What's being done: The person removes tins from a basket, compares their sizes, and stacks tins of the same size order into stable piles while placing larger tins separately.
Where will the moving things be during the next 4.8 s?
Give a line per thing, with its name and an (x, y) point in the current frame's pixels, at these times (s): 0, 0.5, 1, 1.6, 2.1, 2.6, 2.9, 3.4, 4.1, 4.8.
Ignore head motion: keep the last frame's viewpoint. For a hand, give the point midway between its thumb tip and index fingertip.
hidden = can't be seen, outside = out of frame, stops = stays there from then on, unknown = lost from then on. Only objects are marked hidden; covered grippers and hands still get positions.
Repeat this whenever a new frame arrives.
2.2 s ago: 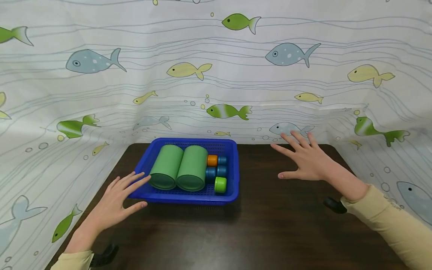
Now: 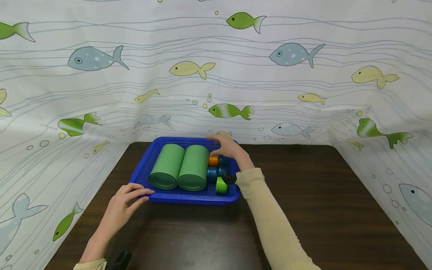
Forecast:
small orange tin: (213, 160) (213, 160) (213, 160) (213, 160) (213, 162) (213, 162) (213, 161) (212, 156) (217, 150) (237, 141)
right hand: (204, 147) (207, 153) (208, 157) (208, 160) (207, 163) (207, 163) (207, 162) (207, 157) (210, 149) (233, 141)

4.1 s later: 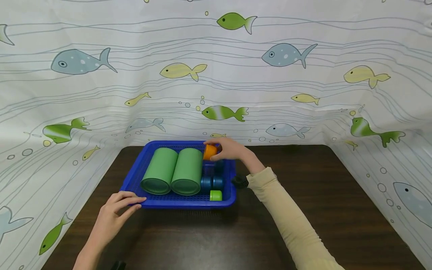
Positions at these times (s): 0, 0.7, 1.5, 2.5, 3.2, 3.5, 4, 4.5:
small orange tin: (210, 153) (230, 144) (253, 156) (252, 181) (252, 190) stops
right hand: (204, 152) (227, 144) (249, 156) (248, 183) (249, 191) (249, 191) (248, 190) (247, 188)

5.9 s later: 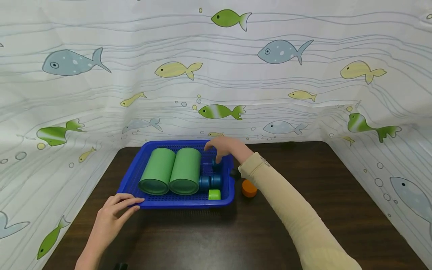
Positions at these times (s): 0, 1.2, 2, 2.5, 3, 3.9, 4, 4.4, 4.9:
small blue tin: (217, 165) (208, 166) (206, 159) (224, 155) (238, 156) (250, 166) (250, 167) (252, 172) (251, 178)
right hand: (206, 157) (202, 167) (200, 160) (217, 157) (232, 156) (245, 166) (245, 167) (247, 172) (247, 178)

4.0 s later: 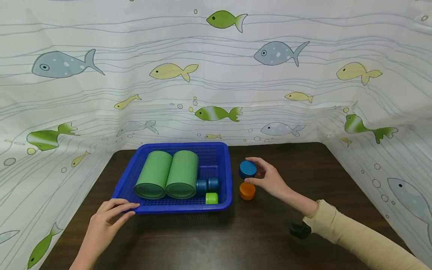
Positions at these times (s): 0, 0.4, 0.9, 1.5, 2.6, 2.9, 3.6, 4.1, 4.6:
small blue tin: (248, 170) (249, 174) (249, 180) (248, 184) stops
right hand: (242, 170) (245, 174) (244, 181) (244, 185) (244, 186) (243, 185) (236, 176) (219, 167) (201, 174)

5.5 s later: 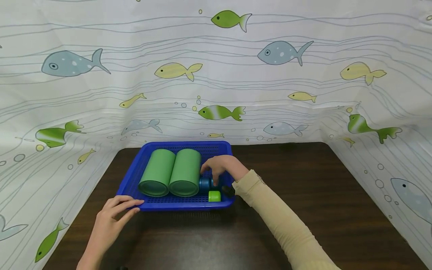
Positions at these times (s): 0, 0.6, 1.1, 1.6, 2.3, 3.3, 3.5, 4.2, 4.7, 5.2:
small blue tin: (216, 182) (215, 182) (214, 179) (211, 173) (214, 165) (249, 165) (251, 169) (252, 174) stops
right hand: (203, 180) (206, 183) (208, 179) (206, 174) (210, 164) (246, 166) (247, 168) (248, 174) stops

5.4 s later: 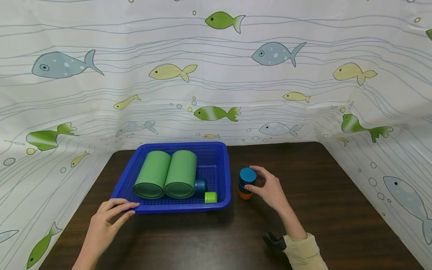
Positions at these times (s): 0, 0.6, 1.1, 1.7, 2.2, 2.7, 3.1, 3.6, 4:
right hand: (245, 177) (245, 178) (244, 178) (243, 175) (233, 164) (204, 166) (194, 174) (196, 182) (195, 186)

